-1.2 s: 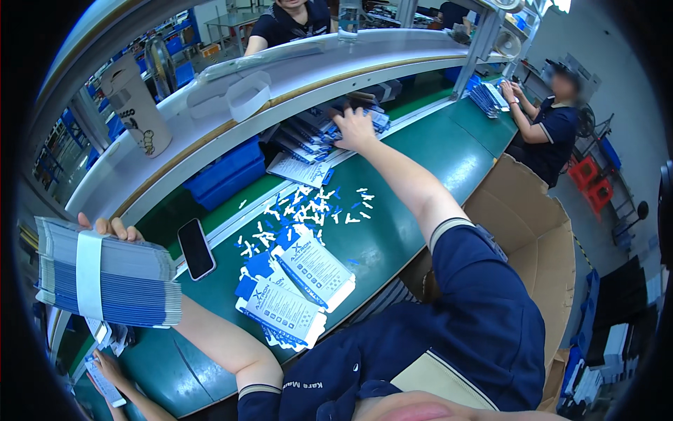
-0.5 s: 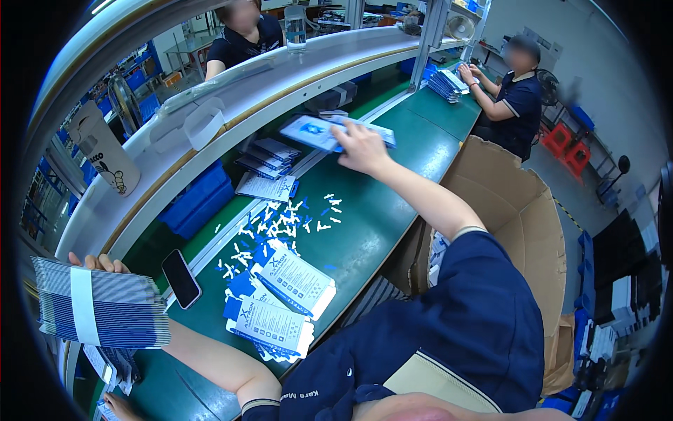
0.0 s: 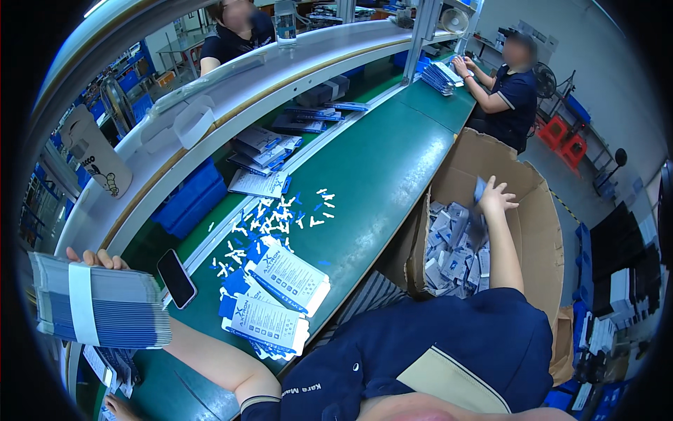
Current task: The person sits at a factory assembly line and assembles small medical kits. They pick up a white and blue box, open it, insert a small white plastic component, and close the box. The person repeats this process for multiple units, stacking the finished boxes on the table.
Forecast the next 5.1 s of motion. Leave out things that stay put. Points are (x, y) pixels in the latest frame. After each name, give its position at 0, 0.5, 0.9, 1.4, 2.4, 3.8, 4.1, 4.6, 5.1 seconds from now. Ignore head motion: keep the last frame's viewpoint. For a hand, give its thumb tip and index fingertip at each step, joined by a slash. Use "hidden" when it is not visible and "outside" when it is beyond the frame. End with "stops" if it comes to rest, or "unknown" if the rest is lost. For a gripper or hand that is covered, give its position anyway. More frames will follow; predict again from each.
banded bundle of flat cartons: (98, 305) (105, 296) (103, 310) (99, 319) (102, 302) (102, 316) (98, 321) (99, 324) (102, 326)
loose bunch of blue and white boxes: (313, 116) (313, 116) (318, 115) (336, 113) (336, 119) (317, 131) (324, 127) hidden hidden
left hand: (83, 304)/(76, 243) (95, 293)/(82, 233) (87, 304)/(76, 248) (81, 312)/(71, 255) (92, 305)/(82, 236) (87, 317)/(74, 247) (84, 324)/(70, 253) stops
right hand: (482, 202)/(495, 178) (338, 146)/(339, 110) (322, 136)/(316, 104) (332, 125)/(326, 110) (362, 129)/(360, 110) (332, 152)/(337, 128) (313, 151)/(310, 129) (453, 184)/(463, 181) (270, 167)/(271, 131)

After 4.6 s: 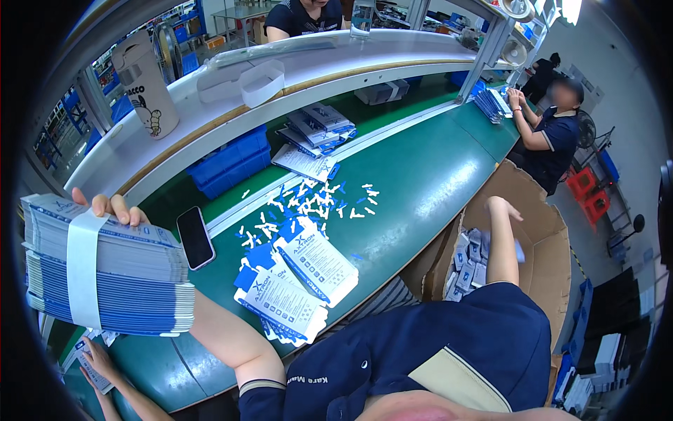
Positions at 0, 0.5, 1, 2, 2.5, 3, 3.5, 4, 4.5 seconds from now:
banded bundle of flat cartons: (103, 270) (105, 274) (103, 272) (108, 261) (108, 267) (107, 273) (112, 245) (206, 164) (362, 186)
single white and blue box: (305, 163) (305, 163) (305, 163) (305, 163) (307, 160) (469, 141) hidden hidden hidden
left hand: (85, 267)/(85, 187) (87, 269)/(83, 185) (83, 268)/(75, 187) (97, 263)/(79, 178) (90, 275)/(81, 180) (92, 278)/(76, 192) (95, 266)/(92, 175) (188, 191)/(186, 146) (255, 169)/(240, 157)
right hand: (482, 209)/(491, 209) (316, 150)/(325, 116) (325, 136)/(326, 129) (499, 220)/(503, 222) (307, 164)/(321, 144) (460, 153)/(472, 141) (475, 207)/(481, 203) (271, 235)/(260, 126) (376, 193)/(363, 190)

